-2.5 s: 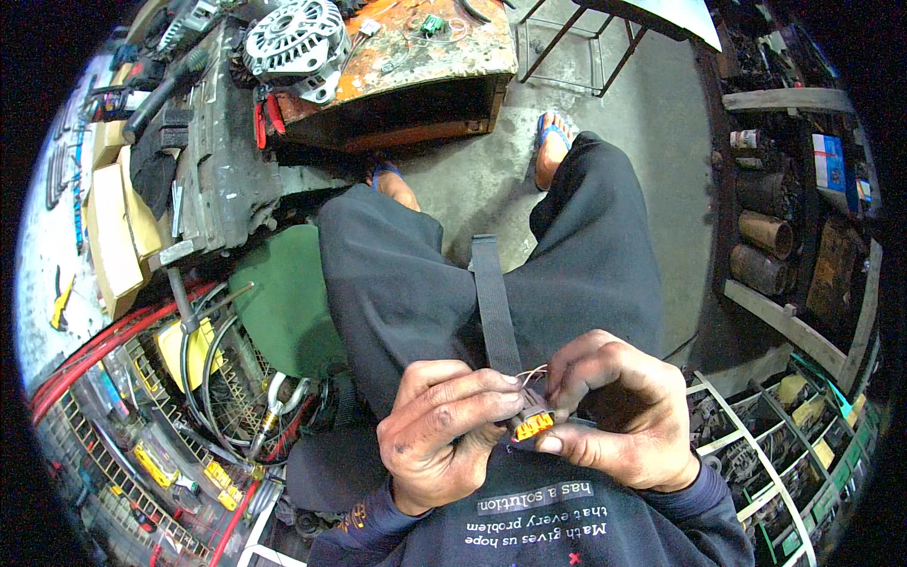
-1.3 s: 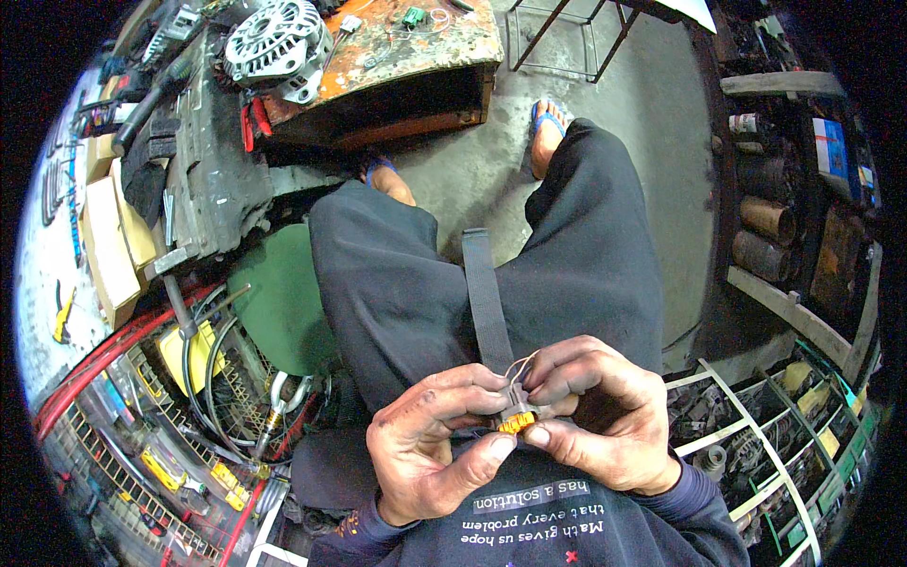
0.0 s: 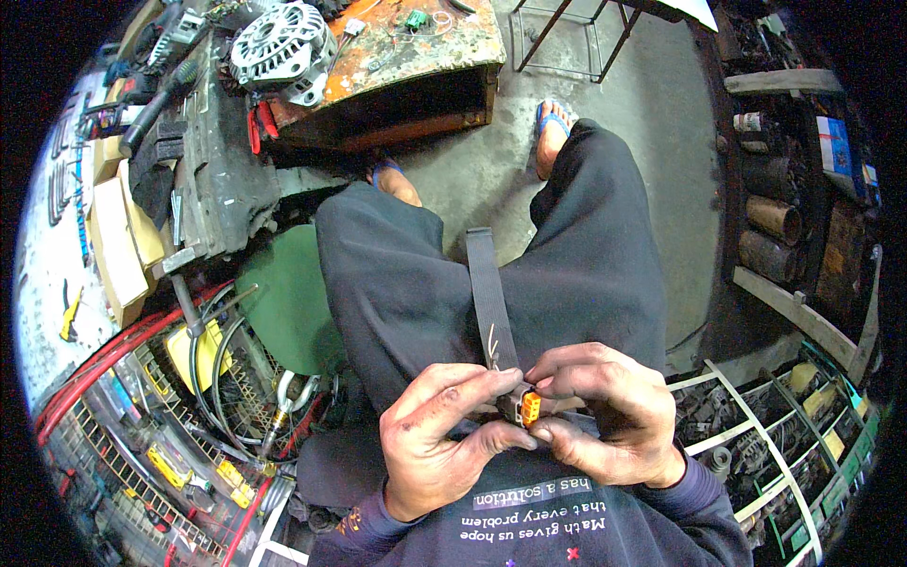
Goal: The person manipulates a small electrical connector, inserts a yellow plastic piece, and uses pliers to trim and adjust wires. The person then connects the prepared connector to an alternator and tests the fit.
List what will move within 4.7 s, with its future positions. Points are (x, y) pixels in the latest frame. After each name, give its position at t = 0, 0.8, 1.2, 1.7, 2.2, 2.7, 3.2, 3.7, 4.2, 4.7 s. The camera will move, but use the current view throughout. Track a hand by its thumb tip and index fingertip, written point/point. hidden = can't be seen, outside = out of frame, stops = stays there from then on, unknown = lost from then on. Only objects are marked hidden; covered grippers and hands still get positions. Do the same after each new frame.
small yellow plastic insert: (531, 410) (538, 414) (538, 411) (537, 405) (542, 403) (541, 387) (552, 393) (552, 395) (556, 403) (539, 404)
left hand: (531, 439)/(507, 370) (522, 428)/(519, 377) (517, 425)/(520, 375) (518, 417)/(521, 369) (515, 416)/(527, 371) (510, 410)/(521, 369) (520, 422)/(532, 378) (516, 407)/(532, 373) (530, 423)/(514, 368) (532, 434)/(518, 372)
right hand: (540, 427)/(540, 390) (550, 425)/(546, 394) (549, 430)/(546, 389) (543, 431)/(548, 386) (546, 431)/(553, 389) (544, 411)/(554, 384) (549, 412)/(561, 394) (550, 412)/(559, 395) (559, 403)/(564, 385) (544, 400)/(550, 395)

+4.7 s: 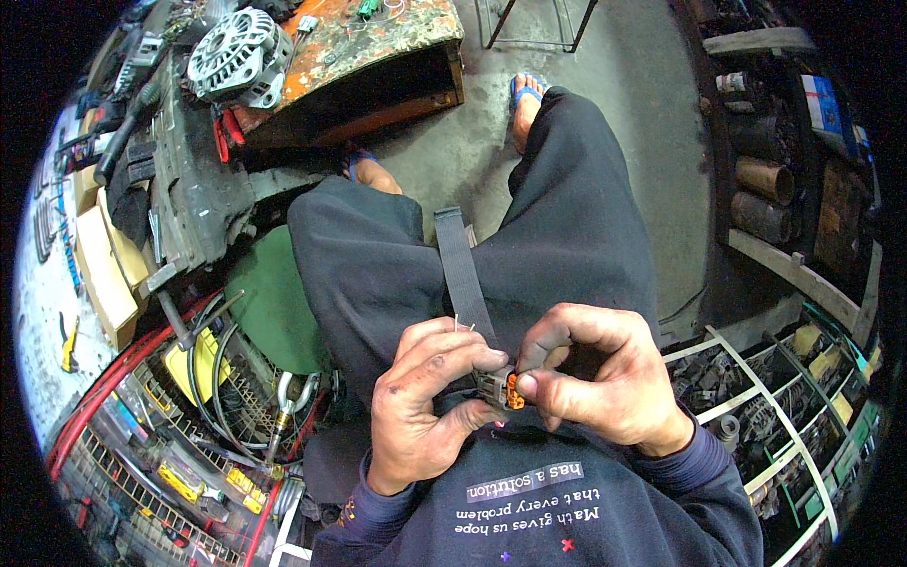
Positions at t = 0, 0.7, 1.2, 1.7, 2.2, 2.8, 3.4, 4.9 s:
grey electrical connector with short wires: (495, 387) (490, 387) (492, 388) (500, 386) (512, 399) (514, 347) (507, 341) (503, 341)
small yellow plastic insert: (514, 390) (504, 388) (509, 391) (517, 385) (528, 399) (516, 357) (507, 349) (502, 352)
left hand: (514, 420)/(495, 356) (509, 425)/(489, 354) (512, 419)/(495, 359) (519, 413)/(505, 355) (524, 421)/(515, 366) (505, 377)/(503, 318) (497, 360)/(497, 325) (496, 359)/(491, 324)
right hand: (520, 386)/(526, 379) (522, 405)/(517, 367) (527, 415)/(527, 380) (536, 409)/(537, 380) (534, 408)/(535, 369) (535, 368)/(525, 317) (521, 358)/(518, 325) (501, 359)/(514, 335)

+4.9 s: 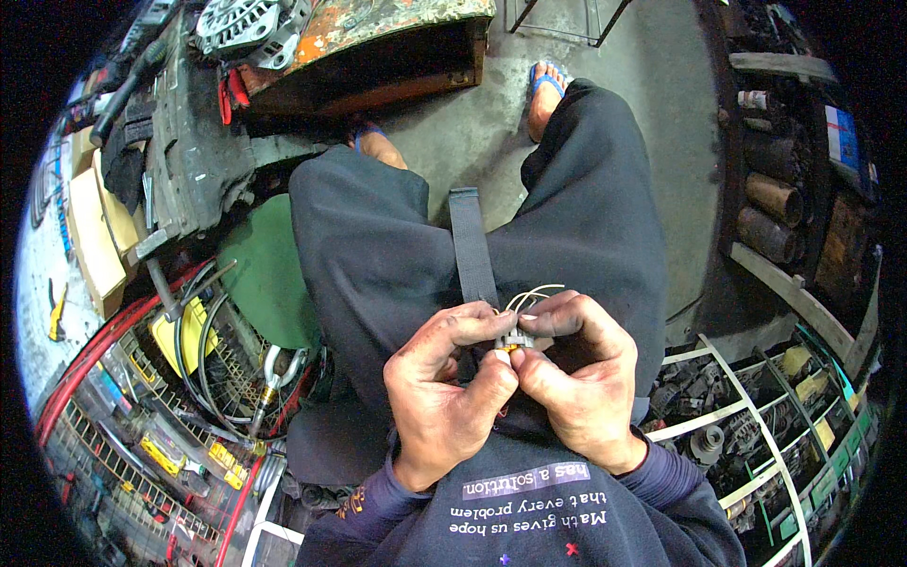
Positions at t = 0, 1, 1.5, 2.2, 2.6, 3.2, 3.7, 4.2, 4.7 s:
grey electrical connector with short wires: (513, 337) (516, 324) (514, 322) (510, 345) (511, 352) (523, 355) (516, 351) (520, 360) (521, 361)
small yellow plastic insert: (512, 349) (512, 337) (513, 335) (510, 351) (511, 358) (513, 371) (516, 357) (520, 366) (521, 366)
left hand: (503, 355)/(502, 318) (507, 344)/(503, 311) (508, 341)/(500, 302) (508, 372)/(488, 321) (506, 378)/(493, 327) (511, 375)/(509, 339) (504, 366)/(496, 329) (512, 380)/(503, 340) (510, 380)/(501, 341)
right hand: (510, 356)/(526, 332) (508, 349)/(518, 313) (519, 341)/(518, 319) (531, 357)/(505, 338) (528, 374)/(507, 343) (515, 368)/(512, 355) (531, 367)/(510, 346) (533, 375)/(509, 358) (525, 376)/(510, 360)

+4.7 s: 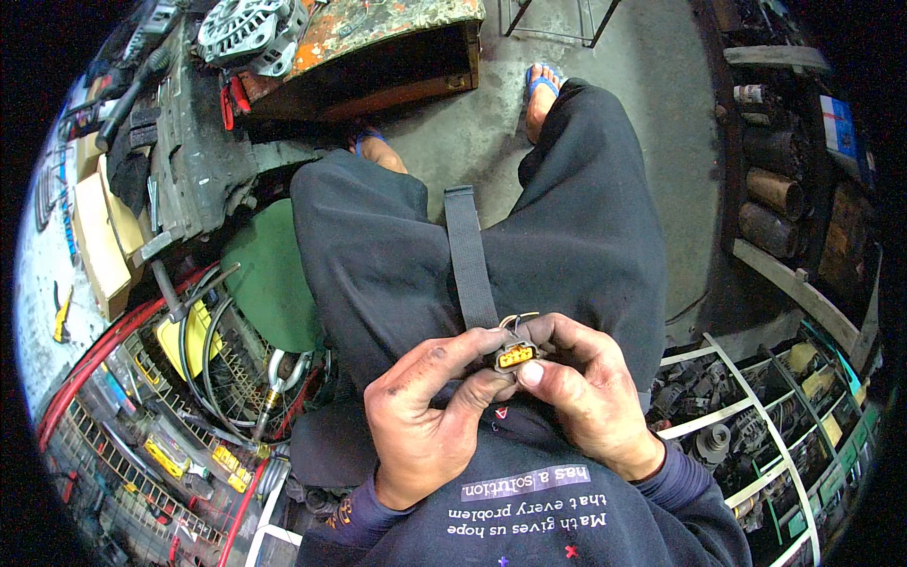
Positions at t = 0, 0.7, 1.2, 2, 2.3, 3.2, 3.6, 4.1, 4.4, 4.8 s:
grey electrical connector with short wires: (514, 352) (497, 363) (514, 408) (452, 260) (332, 219) hidden hidden hidden hidden hidden
left hand: (504, 371)/(494, 332) (494, 388)/(486, 340) (510, 404)/(520, 371) (454, 238)/(469, 236) (368, 206)/(399, 209) unknown
right hand: (518, 366)/(504, 352) (536, 409)/(533, 331) (548, 387)/(543, 369) (477, 233)/(477, 219) (320, 128)/(314, 77) unknown

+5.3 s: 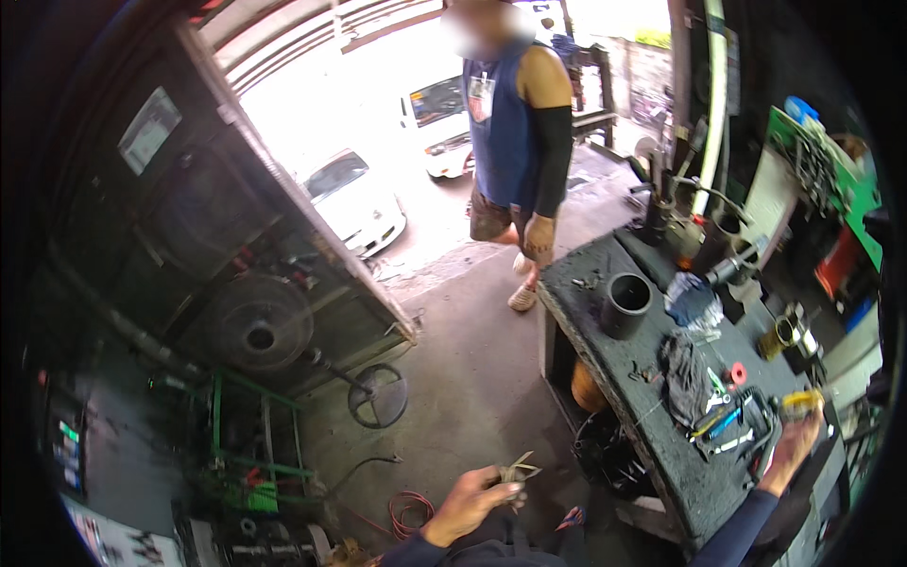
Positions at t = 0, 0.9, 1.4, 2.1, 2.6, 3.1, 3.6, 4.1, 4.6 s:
grey electrical connector with short wires: (512, 481) (660, 516) (656, 543) outside outside outside hidden hidden hidden
yellow and black cutting pliers: (802, 401) (674, 546) outside outside outside outside outside outside outside
left hand: (514, 483)/(520, 482) (669, 522)/(673, 508) (661, 551)/(669, 537) outside outside outside outside outside outside
right hand: (815, 398)/(814, 383) (648, 556)/(660, 552) outside outside outside outside outside outside outside

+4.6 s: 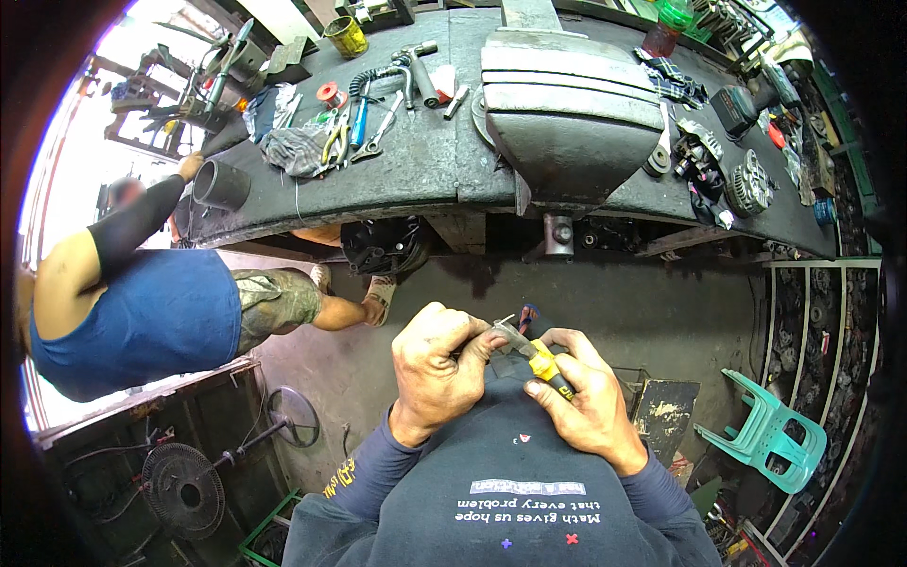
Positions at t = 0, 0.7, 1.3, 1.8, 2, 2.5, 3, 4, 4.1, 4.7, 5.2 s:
grey electrical connector with short wires: hidden (458, 352) (467, 377) (480, 366) (481, 366) (502, 371) (518, 381) hidden hidden (489, 380) hidden
small yellow plastic insert: hidden hidden hidden hidden hidden (491, 377) (510, 383) hidden hidden hidden hidden
yellow and black cutting pliers: (541, 361) (552, 360) (506, 333) (534, 315) (535, 312) (535, 306) (528, 317) (561, 378) (559, 370) (552, 356) (548, 359)
left hand: (497, 332)/(491, 335) (514, 348)/(495, 317) (504, 395)/(474, 309) (495, 398)/(466, 318) (486, 390)/(473, 341) (521, 387)/(504, 338) (526, 393)/(511, 348) (485, 341)/(485, 337) (484, 335)/(484, 331) (495, 328)/(508, 331) (503, 331)/(498, 320)
right hand: (531, 391)/(538, 368) (538, 388)/(549, 358) (512, 376)/(500, 342) (515, 372)/(507, 345) (513, 365)/(512, 346) (523, 359)/(512, 346) (525, 368)/(505, 356) (548, 399)/(560, 381) (542, 394)/(555, 375) (543, 377)/(555, 351) (534, 387)/(544, 363)

